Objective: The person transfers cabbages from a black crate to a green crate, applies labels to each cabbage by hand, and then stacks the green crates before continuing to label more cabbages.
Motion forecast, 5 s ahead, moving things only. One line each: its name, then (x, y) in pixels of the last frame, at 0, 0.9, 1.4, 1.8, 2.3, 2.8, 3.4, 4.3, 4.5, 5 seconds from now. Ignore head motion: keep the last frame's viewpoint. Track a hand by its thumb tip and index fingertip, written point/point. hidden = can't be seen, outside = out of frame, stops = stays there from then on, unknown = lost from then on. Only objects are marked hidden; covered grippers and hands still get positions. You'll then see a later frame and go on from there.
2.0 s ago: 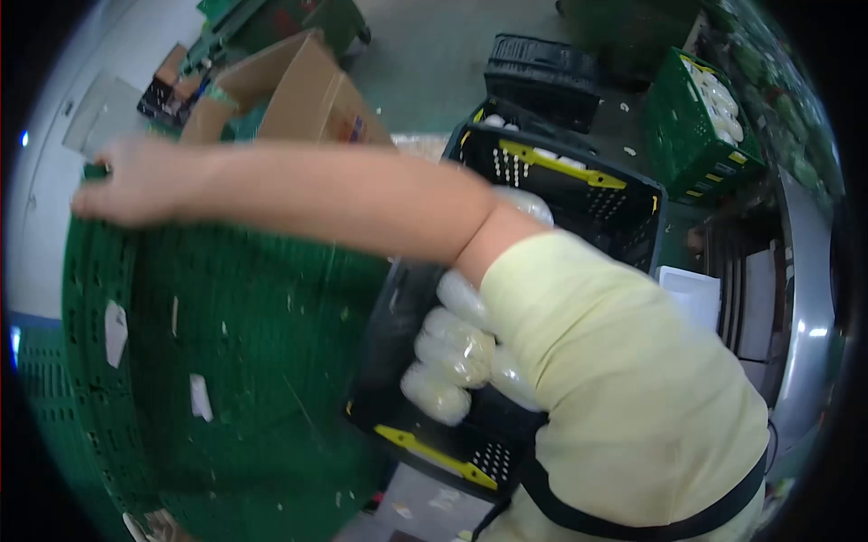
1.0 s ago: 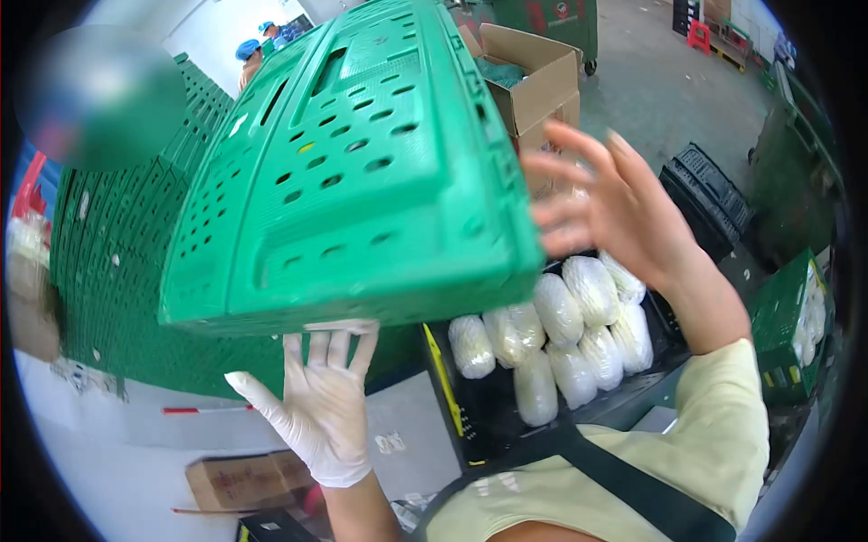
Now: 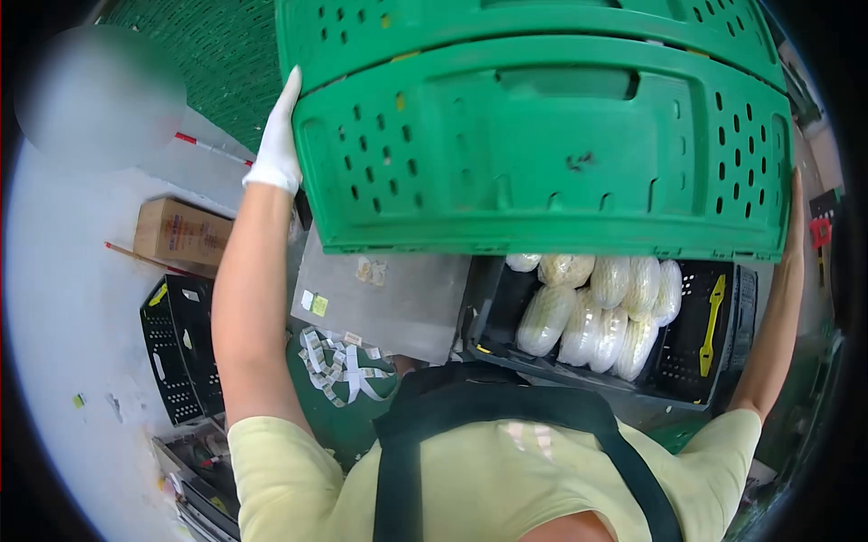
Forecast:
green folding crate: (542, 122) (354, 273) (373, 274) (365, 274) (357, 264) (369, 266) (350, 265) (350, 278) stops
wrapped napa cabbage: (610, 279) (610, 279) (610, 279) (610, 279) (610, 279) (610, 279) (610, 279) (628, 238) (644, 246) (529, 169)
wrapped napa cabbage: (643, 283) (643, 283) (643, 283) (643, 283) (643, 283) (643, 283) (643, 283) (667, 262) (665, 257) (660, 221)
right hand: (791, 170)/(765, 152) (429, 318)/(441, 313) (390, 280)/(395, 264) (340, 249)/(343, 243) (336, 185)/(338, 177) (364, 308)/(375, 300) (399, 310)/(400, 290) (685, 265)/(695, 250) (667, 261)/(693, 243) (694, 226)/(715, 164)

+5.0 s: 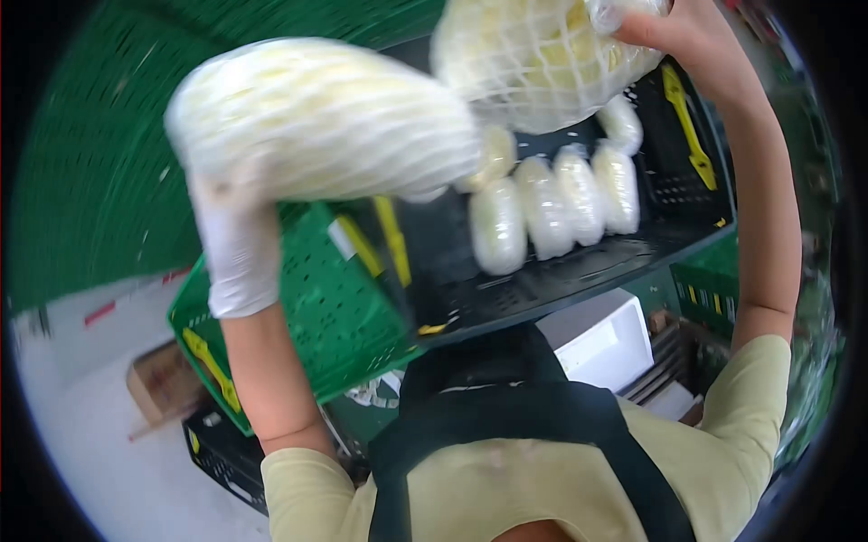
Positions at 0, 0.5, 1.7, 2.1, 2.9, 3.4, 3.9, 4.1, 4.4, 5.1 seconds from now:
wrapped napa cabbage: (325, 122) (294, 335) hidden hidden (336, 315) stops
wrapped napa cabbage: (542, 54) (338, 320) hidden hidden (375, 298) stops
wrapped napa cabbage: (491, 153) (491, 153) (484, 129) (480, 136) (491, 111) (208, 345) (316, 340) stops
wrapped napa cabbage: (620, 122) (620, 122) (615, 98) (593, 124) (596, 44) (195, 283) (222, 325) (253, 363) (273, 372) (283, 366)
left hand: (266, 153)/(240, 108) (270, 320)/(262, 303) (495, 155)/(525, 150) (516, 144)/(526, 141) (455, 119)/(461, 75) (202, 374)/(184, 347) (295, 346)/(285, 338) (284, 388)/(281, 379) (282, 376)/(257, 358) (290, 354)/(259, 344)
right hand: (598, 27)/outside (317, 309)/(304, 284) (615, 129)/(635, 97) (606, 124)/(591, 110) (608, 55)/(600, 15) (194, 283)/(165, 248) (214, 329)/(208, 303) (244, 364)/(244, 345) (263, 365)/(262, 351) (486, 155)/(498, 144)

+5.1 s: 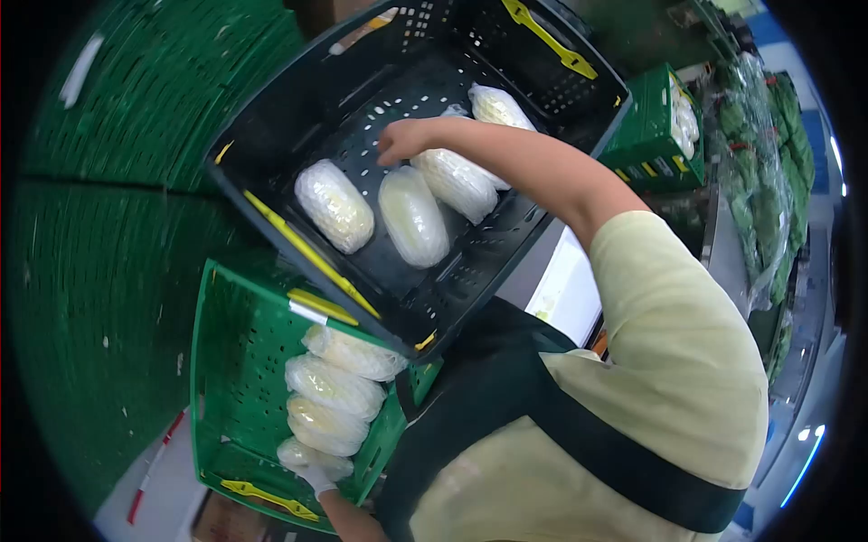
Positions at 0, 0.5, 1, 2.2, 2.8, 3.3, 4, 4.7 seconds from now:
wrapped napa cabbage: (334, 206) (328, 188) (250, 508) (308, 480) stops
wrapped napa cabbage: (414, 217) (414, 217) (414, 217) (414, 217) (410, 211) (417, 203) (406, 200) (401, 126)
wrapped napa cabbage: (457, 183) (457, 183) (457, 183) (457, 183) (457, 183) (447, 171) (435, 162) hidden
wrapped napa cabbage: (486, 165) (486, 165) (486, 165) (486, 165) (486, 165) (471, 145) hidden hidden
wrapped napa cabbage: (502, 112) (502, 112) (502, 112) (502, 112) (503, 121) (498, 120) (470, 130) (473, 84)
left hand: (313, 445)/(282, 453) (321, 448)/(290, 451) (336, 452)/(304, 460) (275, 468)/(258, 448) (424, 205)/(385, 193) (429, 188)/(390, 191) (401, 188)/(391, 192) (384, 115)/(394, 114)
right hand: (378, 168)/(383, 152) (312, 194)/(338, 158) (246, 481)/(244, 453) (327, 399)/(302, 393) (500, 125)/(508, 100) (492, 121)/(491, 106) (473, 113)/(468, 123) (486, 59)/(468, 80)

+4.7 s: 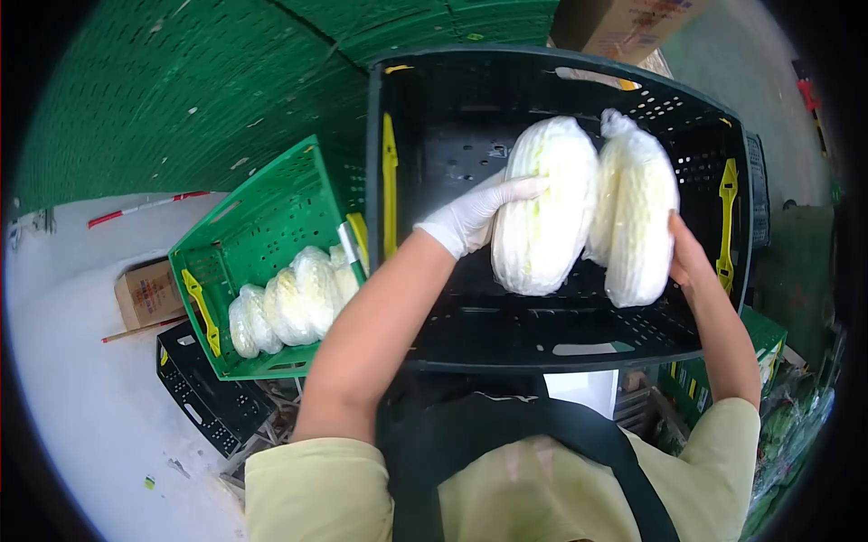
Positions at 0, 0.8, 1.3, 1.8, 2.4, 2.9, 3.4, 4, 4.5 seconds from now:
wrapped napa cabbage: (545, 203) (253, 237) (261, 228) (241, 243) (244, 243) (243, 240) (238, 241) hidden hidden
wrapped napa cabbage: hidden hidden (276, 193) (287, 202) (303, 215) (287, 216) (295, 218) hidden hidden
wrapped napa cabbage: (637, 214) (293, 237) (276, 252) (261, 243) (261, 243) (261, 243) (261, 243) hidden hidden
left hand: (539, 185)/(553, 183) (230, 243)/(247, 213) (251, 251)/(247, 221) (241, 258)/(220, 230) (244, 257)/(226, 227) (237, 249)/(220, 223) (251, 261)/(222, 236) (397, 217)/(405, 208) (550, 207)/(523, 206)
right hand: (666, 208)/(638, 205) (287, 237)/(316, 223) (263, 250)/(296, 240) (268, 248)/(266, 220) (306, 245)/(273, 228) (272, 238)/(269, 215) (345, 318)/(333, 299) (735, 243)/(738, 247) (654, 219)/(667, 219)

